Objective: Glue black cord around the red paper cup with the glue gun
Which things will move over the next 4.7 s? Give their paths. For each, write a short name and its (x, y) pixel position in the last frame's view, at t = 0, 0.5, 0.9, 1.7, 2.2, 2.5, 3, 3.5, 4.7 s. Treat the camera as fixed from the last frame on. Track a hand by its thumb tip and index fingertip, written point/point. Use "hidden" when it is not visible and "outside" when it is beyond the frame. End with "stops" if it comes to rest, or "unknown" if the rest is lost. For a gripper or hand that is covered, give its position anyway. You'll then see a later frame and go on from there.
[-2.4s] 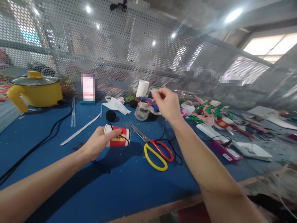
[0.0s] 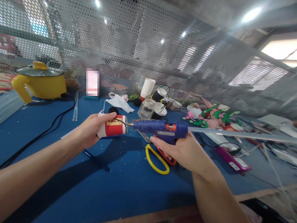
black cord: (123, 123) (123, 123) (124, 124) (124, 127) (124, 128) (125, 129) (126, 131) (126, 131) (123, 125)
left hand: (119, 114)/(121, 119) (119, 115)/(120, 120) (119, 115)/(120, 121) (122, 117)/(124, 124) (123, 118)/(124, 125) (122, 119)/(123, 126) (125, 121)/(123, 129) (125, 121)/(124, 127) (119, 114)/(120, 121)
right hand: (152, 138)/(156, 143) (153, 138)/(156, 142) (153, 139)/(161, 146) (154, 141)/(168, 151) (155, 141)/(168, 152) (154, 139)/(167, 151) (155, 136)/(172, 150) (155, 137)/(169, 150) (153, 141)/(167, 152)

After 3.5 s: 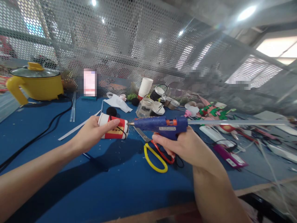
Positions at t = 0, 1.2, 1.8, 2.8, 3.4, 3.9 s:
blue hot glue gun: (165, 126) (162, 129) (161, 130) (160, 124) (159, 111) (151, 94)
black cord: (123, 131) (121, 125) (121, 124) (122, 123) (123, 124) (123, 127)
left hand: (123, 121)/(122, 127) (116, 115)/(117, 121) (115, 115)/(116, 121) (118, 116)/(120, 123) (119, 119)/(120, 125) (119, 119)/(119, 125)
right hand: (153, 136)/(167, 149) (150, 140)/(164, 151) (150, 140)/(162, 150) (151, 135)/(151, 141) (153, 120)/(153, 123) (147, 95)/(148, 99)

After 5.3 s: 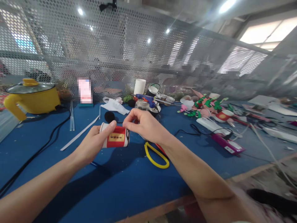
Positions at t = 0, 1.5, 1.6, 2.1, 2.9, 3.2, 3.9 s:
left hand: (120, 123)/(124, 134) (119, 123)/(123, 134) (119, 122)/(123, 134) (114, 117)/(120, 124) (119, 122)/(120, 129) stops
right hand: (123, 123)/(126, 124) (127, 122)/(124, 121) (126, 122)/(123, 120) (128, 129)/(126, 130) (128, 135)/(128, 136) stops

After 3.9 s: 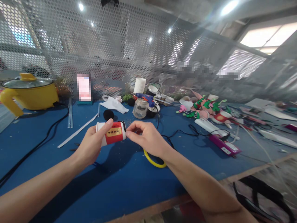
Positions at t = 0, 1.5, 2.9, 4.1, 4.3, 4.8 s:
left hand: (117, 122)/(118, 128) (113, 116)/(118, 125) (114, 119)/(117, 127) (116, 120)/(119, 128) (121, 130)/(123, 133) (123, 130)/(125, 129)
right hand: (128, 133)/(126, 135) (132, 121)/(131, 131) (126, 125)/(128, 131) (131, 120)/(128, 127) (129, 120)/(131, 132) (131, 120)/(130, 127)

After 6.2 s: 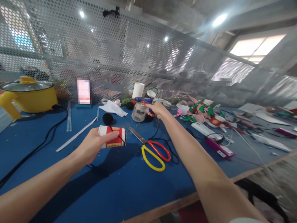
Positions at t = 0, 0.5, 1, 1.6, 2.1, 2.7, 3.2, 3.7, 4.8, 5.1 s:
red and white paper cup: (113, 136) (108, 132) (105, 129) (105, 128) (105, 129) (106, 129) stops
blue hot glue gun: (146, 101) (147, 105) (145, 129) (144, 134) (145, 133) (145, 133) (146, 135) (145, 137) (147, 134) (148, 133)
black cord: (122, 139) (118, 133) (114, 129) (114, 128) (115, 129) (116, 130) (116, 131) (115, 131) (117, 133) (118, 134)
left hand: (121, 132)/(121, 132) (118, 126)/(117, 127) (113, 122)/(114, 125) (113, 121)/(113, 125) (114, 123)/(113, 126) (113, 125)/(112, 127) (115, 123)/(114, 127) (115, 123)/(115, 127) (117, 126)/(115, 130) (118, 128)/(115, 132)
right hand: (144, 104)/(145, 108) (146, 118)/(143, 114) (140, 137)/(140, 141) (142, 138)/(140, 142) (143, 138)/(140, 141) (145, 135)/(141, 140) (143, 140)/(142, 141) (143, 142)/(146, 144) (146, 139)/(143, 139) (147, 138)/(144, 141)

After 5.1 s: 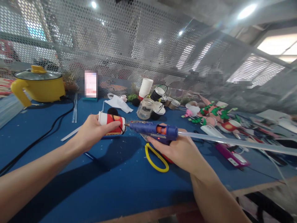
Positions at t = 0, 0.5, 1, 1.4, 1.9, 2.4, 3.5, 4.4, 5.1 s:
blue hot glue gun: (155, 130) (157, 129) (157, 128) (157, 129) (158, 130) (158, 130) (157, 134) (162, 130) (164, 129)
black cord: (122, 129) (123, 130) (122, 131) (122, 131) (122, 130) (122, 131) (122, 130) (123, 132) (126, 133)
left hand: (123, 122)/(119, 126) (123, 125)/(119, 129) (123, 125)/(118, 128) (123, 124)/(119, 127) (122, 124)/(119, 127) (122, 123)/(119, 125) (121, 122)/(118, 126) (123, 128)/(118, 132) (123, 131)/(114, 136)
right hand: (152, 136)/(149, 138) (154, 133)/(151, 138) (154, 134)/(151, 139) (155, 134)/(151, 140) (156, 135)/(151, 140) (154, 136)/(151, 140) (153, 139)/(153, 144) (160, 134)/(156, 143) (160, 134)/(158, 142)

